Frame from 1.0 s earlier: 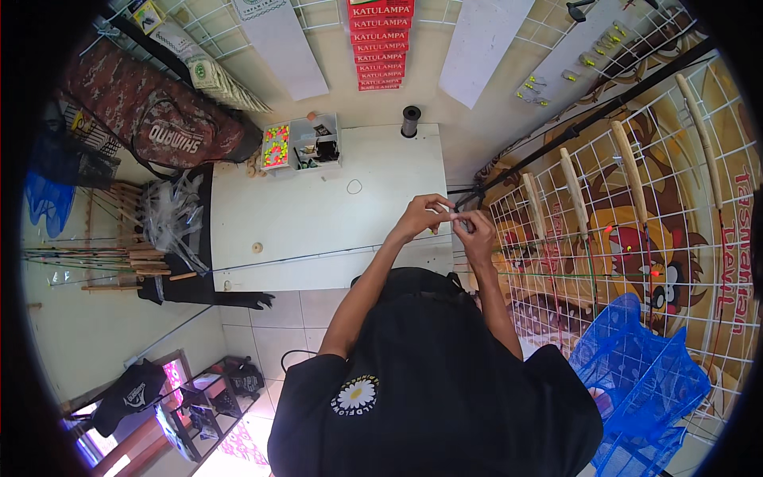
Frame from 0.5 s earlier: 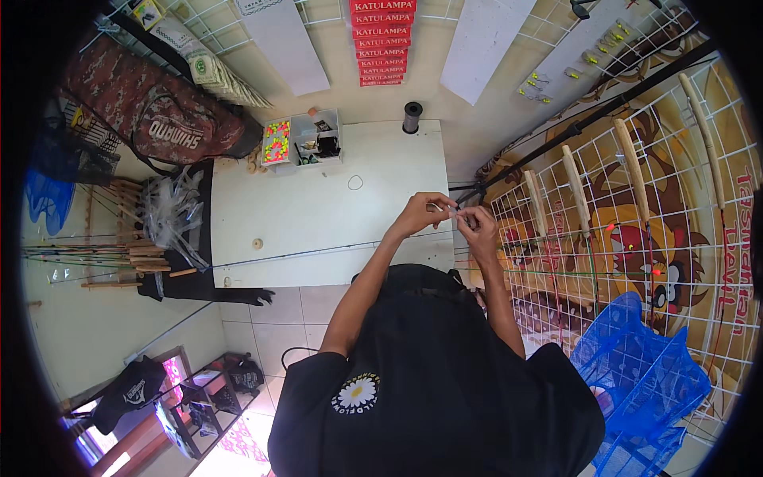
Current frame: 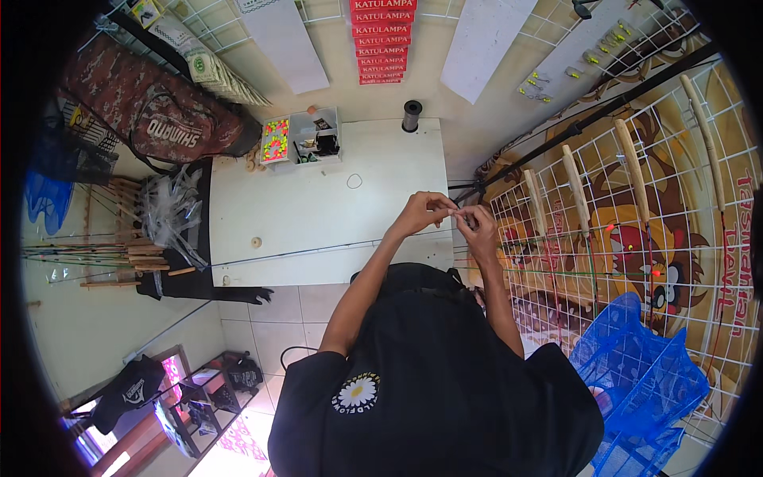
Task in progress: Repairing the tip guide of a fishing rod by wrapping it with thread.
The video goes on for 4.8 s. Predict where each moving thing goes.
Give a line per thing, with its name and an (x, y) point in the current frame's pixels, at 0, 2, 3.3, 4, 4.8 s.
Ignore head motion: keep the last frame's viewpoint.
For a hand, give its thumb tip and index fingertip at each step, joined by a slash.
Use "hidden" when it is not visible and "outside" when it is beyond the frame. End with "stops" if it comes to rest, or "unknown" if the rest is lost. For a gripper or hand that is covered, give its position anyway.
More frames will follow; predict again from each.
fishing line with small yellow float: hidden (473, 221) hidden hidden (484, 272)
left hand: (451, 212)/(453, 211) (430, 183)/(427, 173) (436, 219)/(437, 214) (435, 238)/(436, 232) (409, 242)/(403, 235)
right hand: (458, 217)/(462, 213) (474, 214)/(473, 216) (437, 223)/(438, 215) (438, 241)/(441, 238) (478, 282)/(479, 279)

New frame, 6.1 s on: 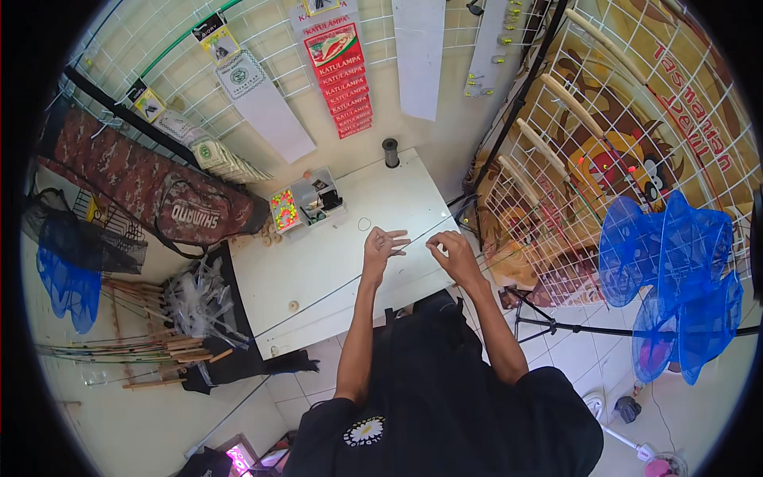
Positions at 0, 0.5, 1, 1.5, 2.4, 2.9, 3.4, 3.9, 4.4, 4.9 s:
thin blue fishing rod: (360, 275) (360, 275) (360, 275) (352, 282) (350, 288) stops
fishing line with small yellow float: (464, 218) (464, 211) (470, 201) (472, 197) (467, 203) stops
left hand: (391, 236)/(389, 240) (397, 238)/(390, 233) (386, 235)/(372, 249) (389, 240)/(374, 248) (400, 237)/(385, 247) stops
right hand: (431, 248)/(433, 245) (429, 242)/(431, 238) (430, 236)/(432, 232) (427, 233)/(426, 227) (423, 237)/(422, 231) (424, 235)/(422, 229) (428, 235)/(425, 227) (428, 237)/(426, 232) (428, 237)/(425, 234) (426, 240)/(415, 229)

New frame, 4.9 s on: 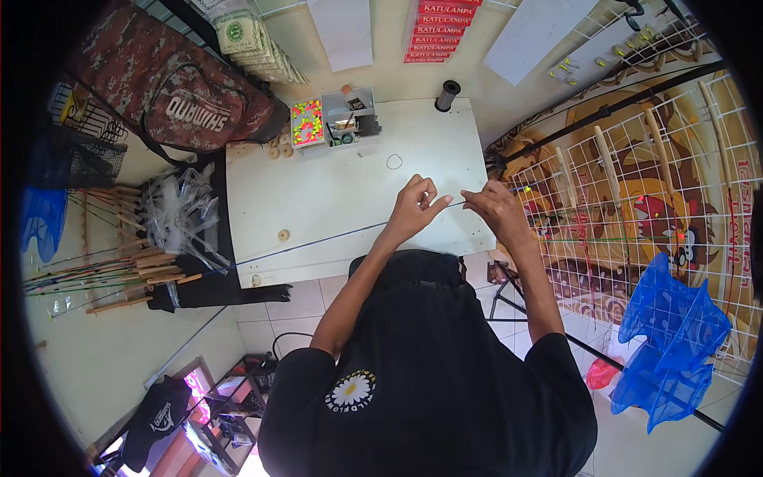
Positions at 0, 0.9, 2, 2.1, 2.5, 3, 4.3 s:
thin blue fishing rod: (360, 229) (361, 227) (368, 215) (369, 214) (367, 221) (366, 220) (352, 230)
left hand: (449, 200)/(427, 205) (453, 193)/(451, 188) (459, 186)/(455, 185) (459, 186)/(456, 183) (461, 190)/(456, 189) (458, 186)/(454, 187) (454, 210)/(452, 210)
right hand: (472, 208)/(465, 193) (464, 208)/(470, 199) (471, 202)/(473, 194) (471, 201)/(473, 194) (470, 202)/(473, 195) (464, 198)/(463, 191) (456, 205)/(458, 207)

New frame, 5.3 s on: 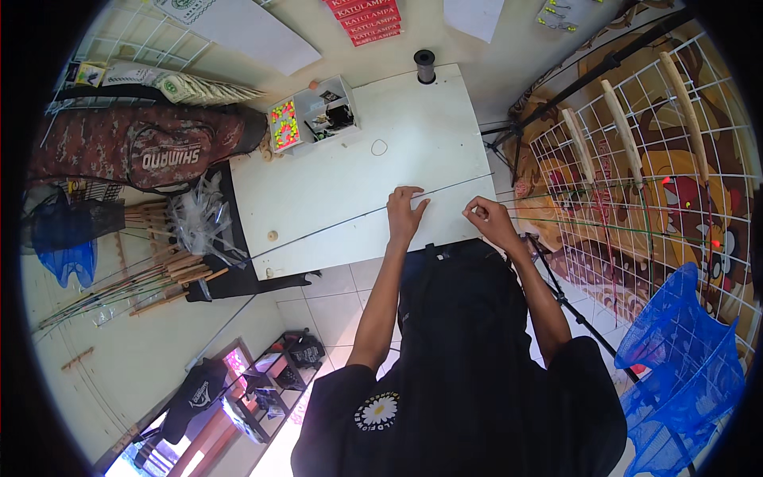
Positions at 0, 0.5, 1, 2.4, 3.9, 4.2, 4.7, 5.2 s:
left hand: (426, 200)/(419, 192) (419, 184)/(416, 184) (417, 186)/(414, 184) (419, 201)/(414, 196) (424, 192)/(423, 186) (427, 195)/(426, 188) stops
right hand: (466, 214)/(470, 213) (527, 168)/(528, 167) (564, 145)/(564, 144) (568, 124)/(566, 125) (461, 171)/(464, 170) (446, 185)/(450, 181) stops

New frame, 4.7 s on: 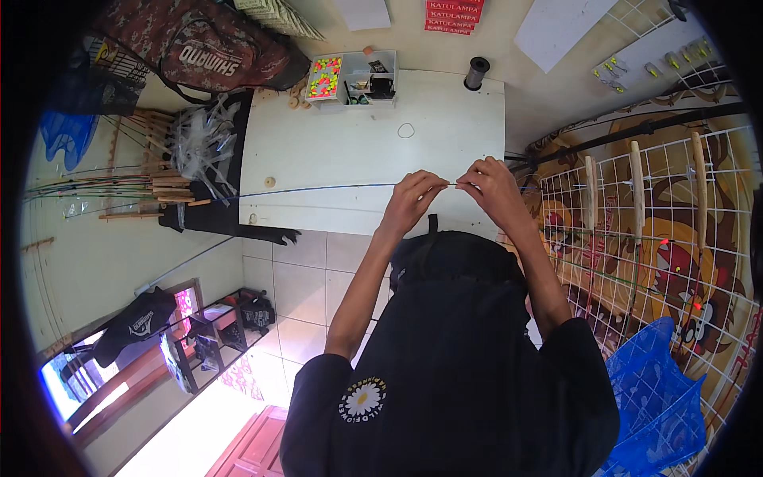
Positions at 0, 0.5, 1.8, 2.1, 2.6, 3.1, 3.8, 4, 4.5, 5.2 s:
left hand: (440, 190)/(444, 184) (440, 191)/(444, 185) (441, 191)/(448, 183) (437, 186)/(442, 179) (428, 186)/(431, 181) (426, 192)/(429, 188) (428, 194)/(427, 195) (427, 194)/(428, 195) (429, 192)/(431, 191) (444, 189)/(440, 172)
right hand: (461, 188)/(464, 183) (464, 184)/(464, 181) (472, 174)/(473, 176) (472, 173)/(476, 173) (464, 172)/(470, 173) (467, 177)/(475, 177) (466, 181)/(472, 180) (464, 184)/(469, 184) (483, 167)/(467, 142) (460, 177)/(452, 158)

